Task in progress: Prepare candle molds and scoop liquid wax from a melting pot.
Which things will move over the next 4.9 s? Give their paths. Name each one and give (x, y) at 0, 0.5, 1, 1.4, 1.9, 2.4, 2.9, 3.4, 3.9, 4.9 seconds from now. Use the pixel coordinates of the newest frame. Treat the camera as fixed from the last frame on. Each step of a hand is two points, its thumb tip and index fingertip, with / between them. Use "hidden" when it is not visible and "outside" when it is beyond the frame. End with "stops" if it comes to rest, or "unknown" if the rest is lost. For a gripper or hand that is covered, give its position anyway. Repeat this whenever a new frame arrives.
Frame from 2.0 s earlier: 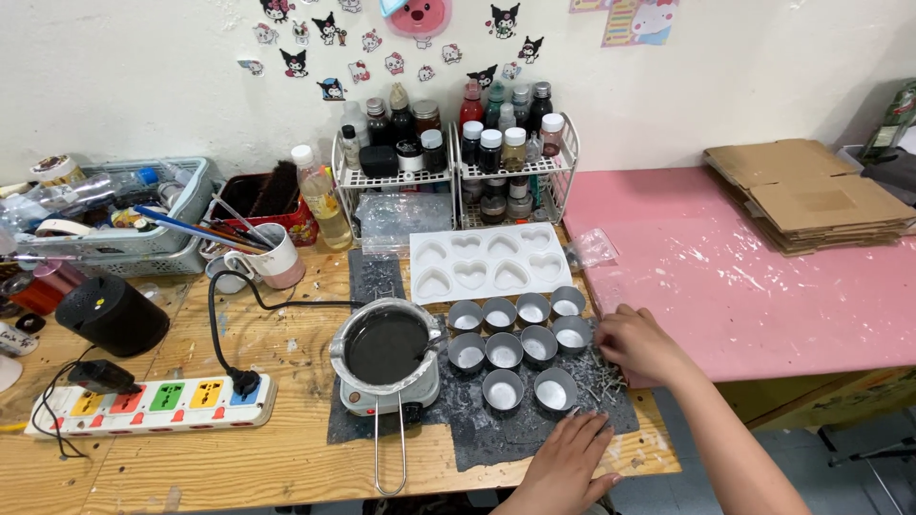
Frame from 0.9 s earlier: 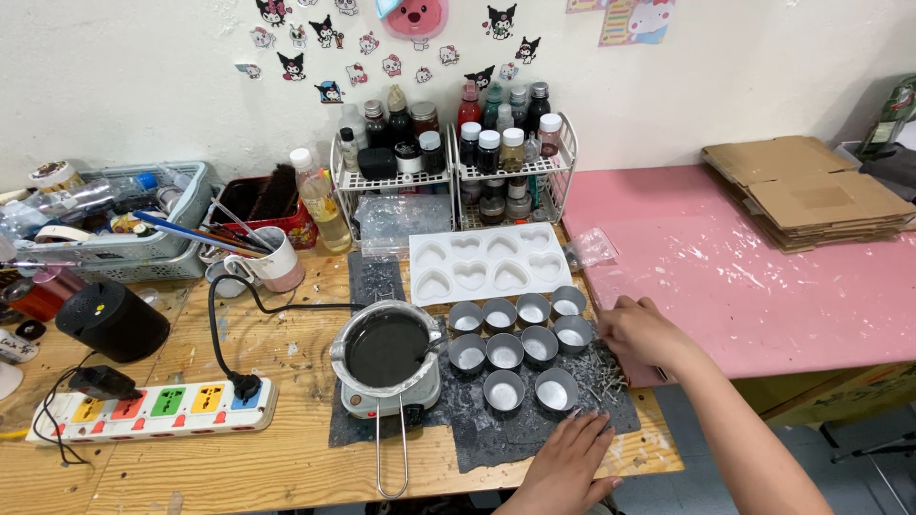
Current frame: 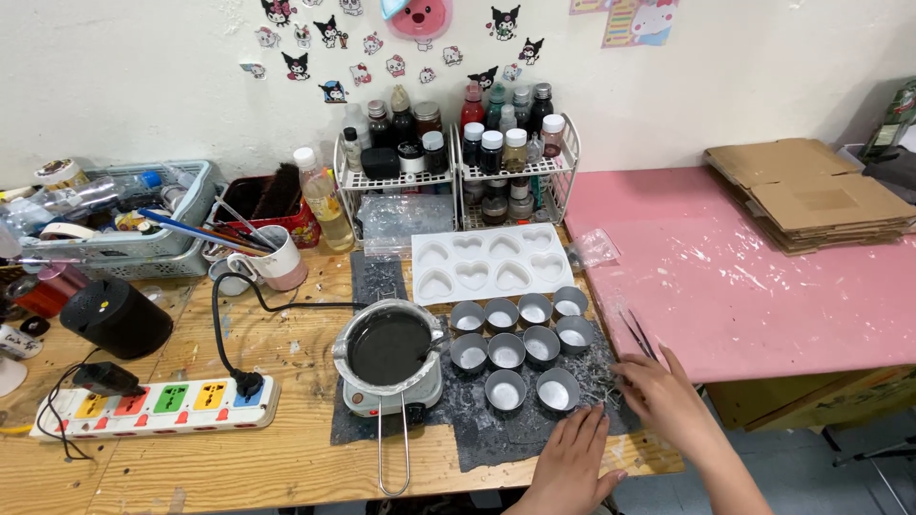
metal spoon: (437, 343) (437, 343) (437, 343) (437, 343) (437, 343) (439, 341) (392, 343) (392, 334) (402, 335) (401, 306)
left hand: (623, 474)/(599, 418) (612, 482)/(593, 423) (593, 488)/(589, 446) (531, 406)/(517, 368) (527, 387)/(511, 352) (418, 448)/(444, 442) (390, 427)/(429, 425) (405, 420)/(440, 425) (382, 414)/(425, 420) (351, 408)/(376, 434)
right hand: (624, 390)/(614, 366) (603, 391)/(588, 368) (569, 412)/(570, 369) (550, 405)/(554, 360) (533, 382)/(528, 338) (449, 352)/(445, 326) (403, 345)/(394, 337) (398, 338)/(389, 329) (403, 337)/(398, 329) (429, 317)/(400, 315)

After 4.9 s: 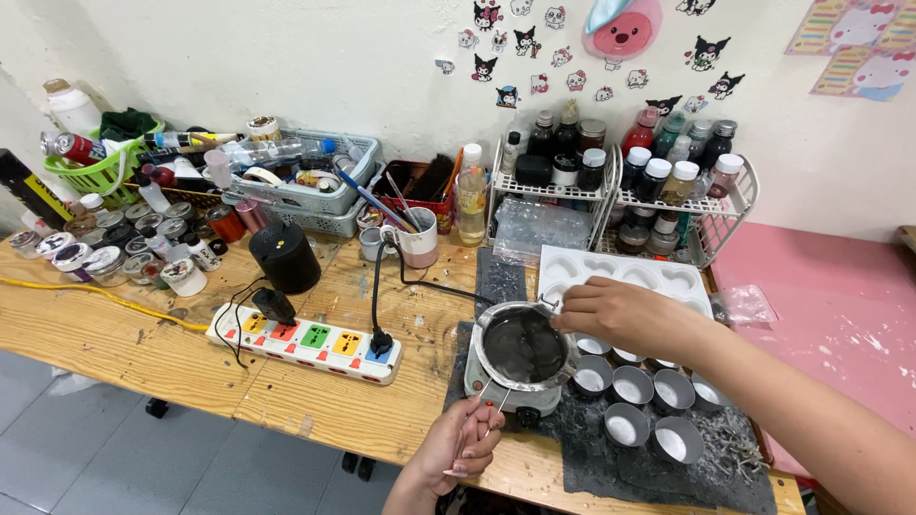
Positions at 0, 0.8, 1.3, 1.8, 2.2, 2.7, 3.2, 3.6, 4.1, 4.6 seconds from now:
metal spoon: (552, 313) (540, 326) (547, 322) (563, 302) (583, 313) (593, 309) (593, 343) (571, 344) (601, 320) (598, 351)
left hand: (475, 395)/(495, 428) (478, 399)/(498, 432) (478, 401)/(498, 432) (476, 399)/(494, 431) (475, 396)/(490, 432) (475, 399)/(492, 433) (479, 403)/(498, 436) (480, 406)/(501, 437) (482, 406)/(505, 438) (489, 410)/(513, 440)
right hand: (586, 333)/(557, 323) (576, 338)/(542, 328) (583, 338)/(551, 328) (606, 323)/(582, 308) (627, 328)/(612, 319) (644, 324)/(628, 316) (649, 369)/(633, 356) (609, 366)/(585, 347) (640, 345)/(630, 331) (645, 379)/(635, 368)

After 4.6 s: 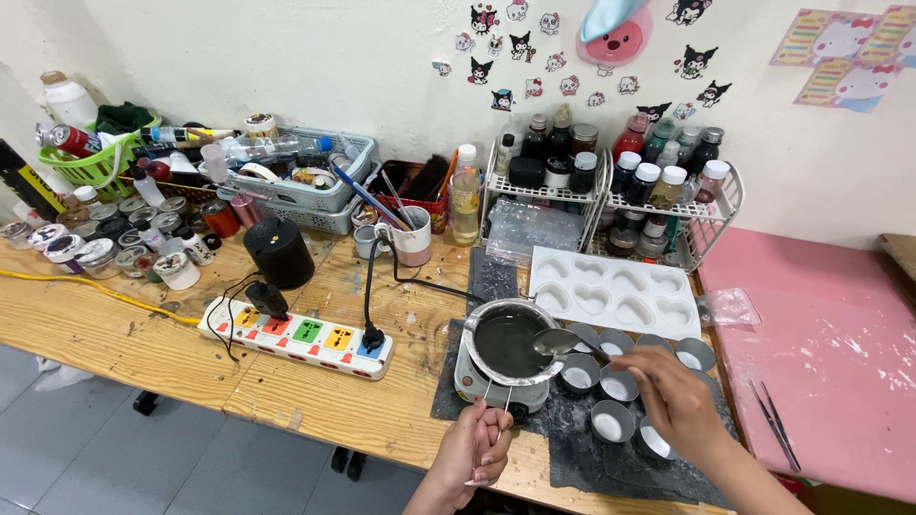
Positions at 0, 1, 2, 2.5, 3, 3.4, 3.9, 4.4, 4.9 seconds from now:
metal spoon: (585, 343) (529, 309) (560, 320) (566, 323) (592, 327) (598, 314) (606, 310) (592, 325) (590, 333)
left hand: (480, 400)/(503, 429) (457, 386)/(476, 391) (448, 375)/(469, 383) (450, 380)/(470, 386) (464, 388)/(483, 398) (473, 398)/(508, 416) (482, 403)/(514, 421) (492, 406)/(525, 423) (502, 412)/(535, 427)
right hand: (630, 368)/(620, 358) (539, 312)/(540, 304) (594, 335)/(577, 324) (599, 341)/(587, 326) (631, 355)/(623, 343) (637, 343)/(627, 329) (649, 345)/(640, 335) (637, 355)/(626, 343) (636, 362)/(626, 349)

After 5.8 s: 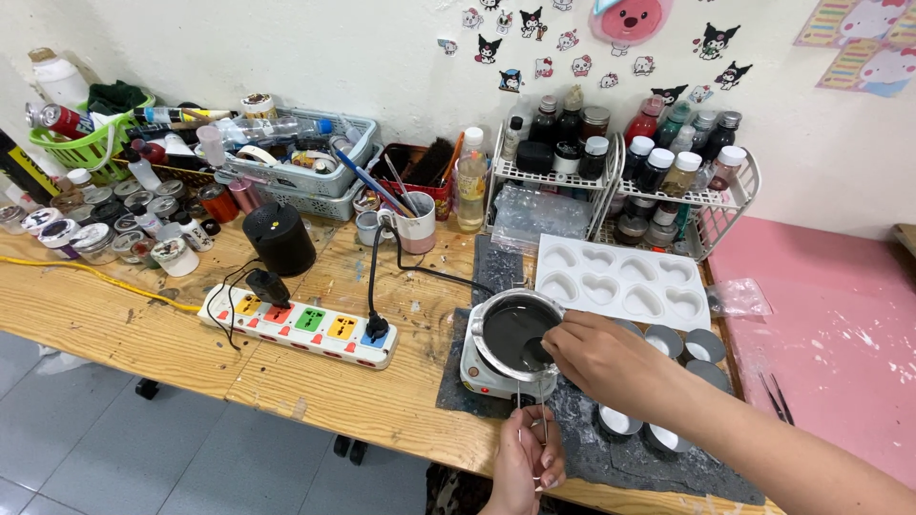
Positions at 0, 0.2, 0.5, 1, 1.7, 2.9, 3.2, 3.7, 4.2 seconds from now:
metal spoon: (542, 348) (540, 338) (562, 305) (529, 308) (524, 329) (566, 326) (560, 306) (546, 306) (545, 305)
left hand: (514, 408)/(550, 420) (504, 406)/(542, 415) (474, 381)/(484, 379) (438, 319)/(447, 316) (436, 317)/(445, 316) (513, 396)/(542, 411) (515, 396)/(542, 412) (463, 370)/(494, 394) (465, 374)/(487, 399)
right hand: (550, 359)/(552, 346) (557, 327)/(561, 322) (578, 309)/(582, 301) (536, 304)/(534, 294) (540, 323)/(529, 318) (581, 322)/(571, 323) (587, 305)/(578, 299) (581, 308)/(547, 302) (588, 309)/(551, 301)

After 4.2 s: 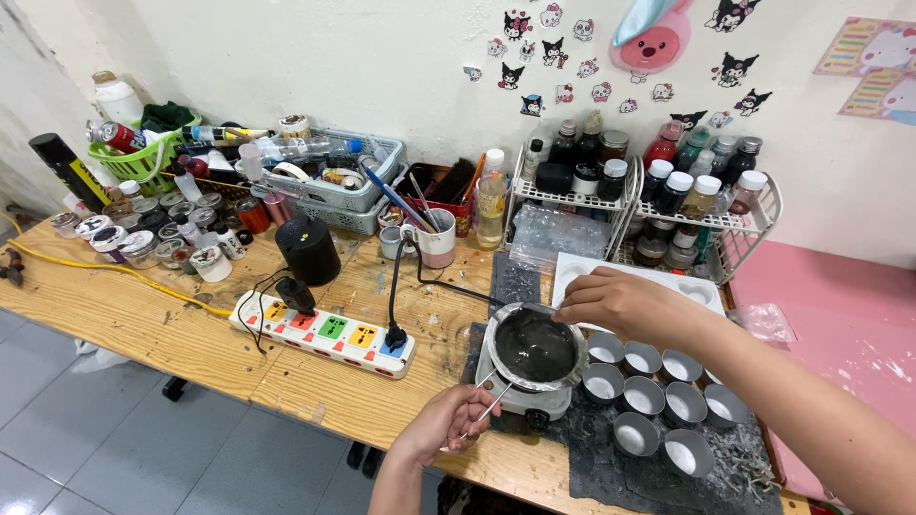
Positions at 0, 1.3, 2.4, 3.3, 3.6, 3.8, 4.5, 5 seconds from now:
metal spoon: (551, 320) (554, 328) (579, 345) (572, 347) (564, 343) (573, 323) (563, 355) (559, 357)
left hand: (472, 386)/(494, 412) (492, 403)/(511, 427) (518, 416)/(545, 436) (538, 428)/(558, 434) (548, 442)/(561, 442) (550, 454)/(564, 452) (539, 457)/(559, 460) (539, 457)/(560, 462)
right hand: (593, 325)/(557, 317) (594, 339)/(564, 322) (589, 348)/(581, 344) (586, 351)/(578, 341) (603, 336)/(591, 332) (610, 335)/(601, 325) (591, 376)/(582, 360) (577, 372)/(568, 357)

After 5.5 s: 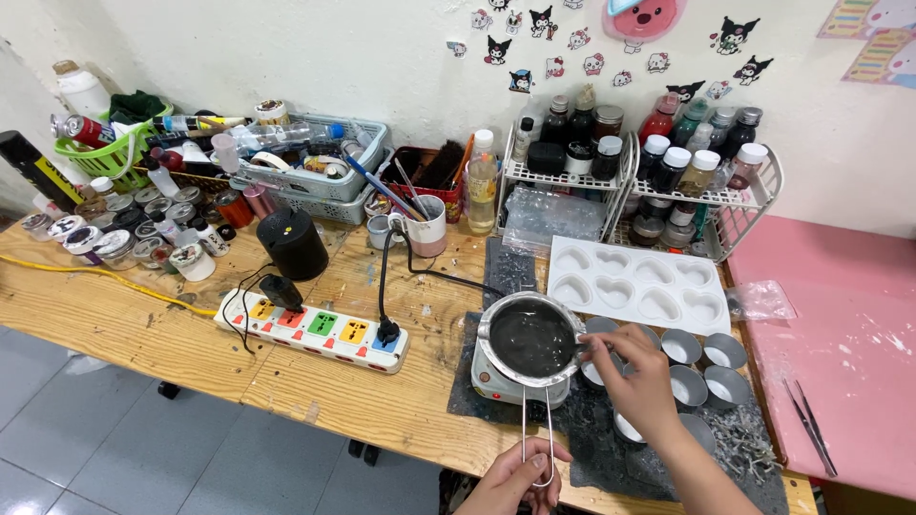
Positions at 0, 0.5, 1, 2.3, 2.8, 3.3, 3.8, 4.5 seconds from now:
metal spoon: (578, 342) (573, 332) (578, 342) (550, 360) (557, 359) (578, 350) (587, 357) (573, 345)
left hand: (545, 456)/(565, 461) (546, 459)/(563, 460) (545, 462)/(558, 456) (531, 442)/(550, 444) (541, 443)/(555, 450) (525, 437)/(542, 448) stops
right hand: (593, 347)/(584, 338) (625, 329)/(612, 322) (596, 350)/(589, 338) (570, 379)/(564, 365) (577, 376)/(570, 360) (597, 374)/(591, 357) (606, 370)/(598, 355) (593, 363)/(586, 348)

